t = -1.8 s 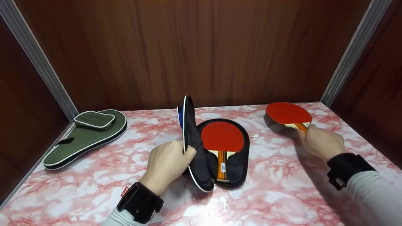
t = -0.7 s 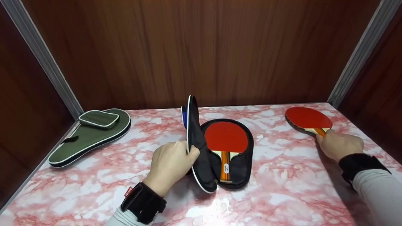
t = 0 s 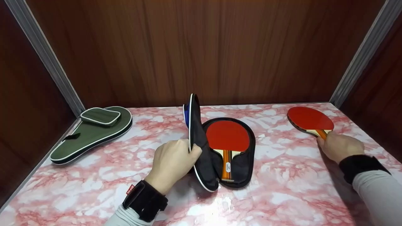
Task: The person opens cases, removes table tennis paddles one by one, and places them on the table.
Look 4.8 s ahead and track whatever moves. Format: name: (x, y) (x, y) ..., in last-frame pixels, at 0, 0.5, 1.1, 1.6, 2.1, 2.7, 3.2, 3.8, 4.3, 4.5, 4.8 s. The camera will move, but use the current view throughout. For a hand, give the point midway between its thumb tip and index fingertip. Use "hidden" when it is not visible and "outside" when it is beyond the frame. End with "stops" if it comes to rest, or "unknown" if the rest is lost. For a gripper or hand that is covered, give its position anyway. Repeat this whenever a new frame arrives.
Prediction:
red table tennis paddle: (312, 121) (305, 128) stops
red table tennis paddle: (227, 141) (227, 141) (227, 141) (227, 141) (227, 140) (226, 140) (226, 137) (228, 133) (246, 123) (259, 119) (281, 114)
right hand: (330, 142) (327, 139) (267, 136) (233, 156) (231, 166) (239, 167) (244, 160) (250, 144) (268, 138) (281, 132) (303, 131)

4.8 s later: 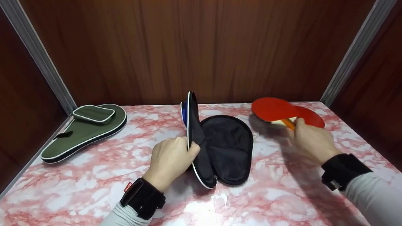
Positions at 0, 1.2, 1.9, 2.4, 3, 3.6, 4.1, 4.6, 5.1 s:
red table tennis paddle: (276, 112) (307, 115) stops
blue paddle case: (209, 146) (209, 146) (210, 146) (209, 146) (209, 146) (213, 145) (224, 137) (227, 138) (228, 144)
left hand: (192, 148) (192, 148) (193, 148) (192, 148) (192, 148) (202, 144) (221, 145) (236, 150) (240, 159)
right hand: (296, 129) (325, 131) (324, 132) (323, 131) (324, 135) (316, 126) (281, 127) (272, 128) (269, 129)

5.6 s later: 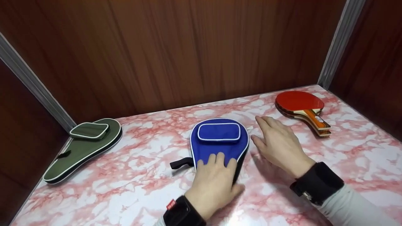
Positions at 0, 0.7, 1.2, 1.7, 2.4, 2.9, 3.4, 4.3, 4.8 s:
blue paddle case: (219, 147) (219, 149) (210, 144) (179, 136) (150, 138) (147, 138) (141, 142) stops
left hand: (240, 172) (234, 172) (221, 161) (194, 148) (174, 145) (171, 145) (163, 134) (100, 141) (95, 148)
right hand: (257, 124) (255, 128) (253, 129) (247, 132) (243, 136) (237, 141) (236, 142) (223, 155) (224, 155)

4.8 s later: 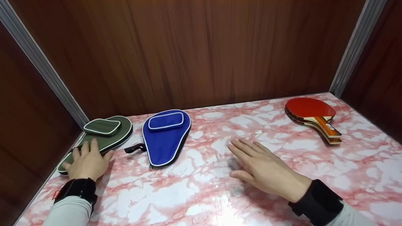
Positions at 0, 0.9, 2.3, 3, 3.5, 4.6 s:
green paddle case: (99, 141) (102, 143) (111, 134) (155, 126) (191, 134) (221, 159)
left hand: (107, 144) (109, 148) (117, 138) (158, 130) (191, 139) (221, 163)

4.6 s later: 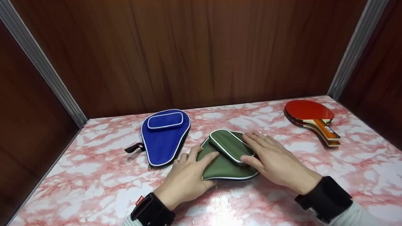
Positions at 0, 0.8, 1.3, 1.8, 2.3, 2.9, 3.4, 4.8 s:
green paddle case: (222, 159) (234, 176) (232, 179) (232, 183) stops
left hand: (221, 164) (222, 180) (213, 176) (225, 175) (225, 172) (224, 173) (223, 183) (224, 183)
right hand: (245, 144) (245, 148) (245, 151) (255, 151) (265, 159) (267, 162) (269, 161) (274, 163)

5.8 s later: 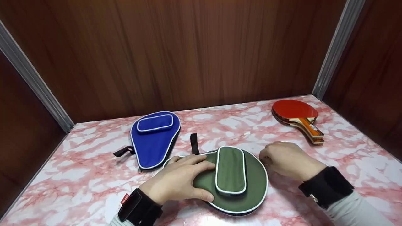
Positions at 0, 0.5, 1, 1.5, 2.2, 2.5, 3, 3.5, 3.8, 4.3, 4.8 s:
green paddle case: (222, 179) (223, 177) (222, 174) (221, 172) (221, 171) (222, 170) (222, 170) (222, 168) (221, 166) (218, 161) (217, 161)
left hand: (218, 179) (219, 178) (221, 176) (223, 175) (223, 174) (220, 174) (220, 174) (221, 171) (221, 170) (220, 165) (216, 166)

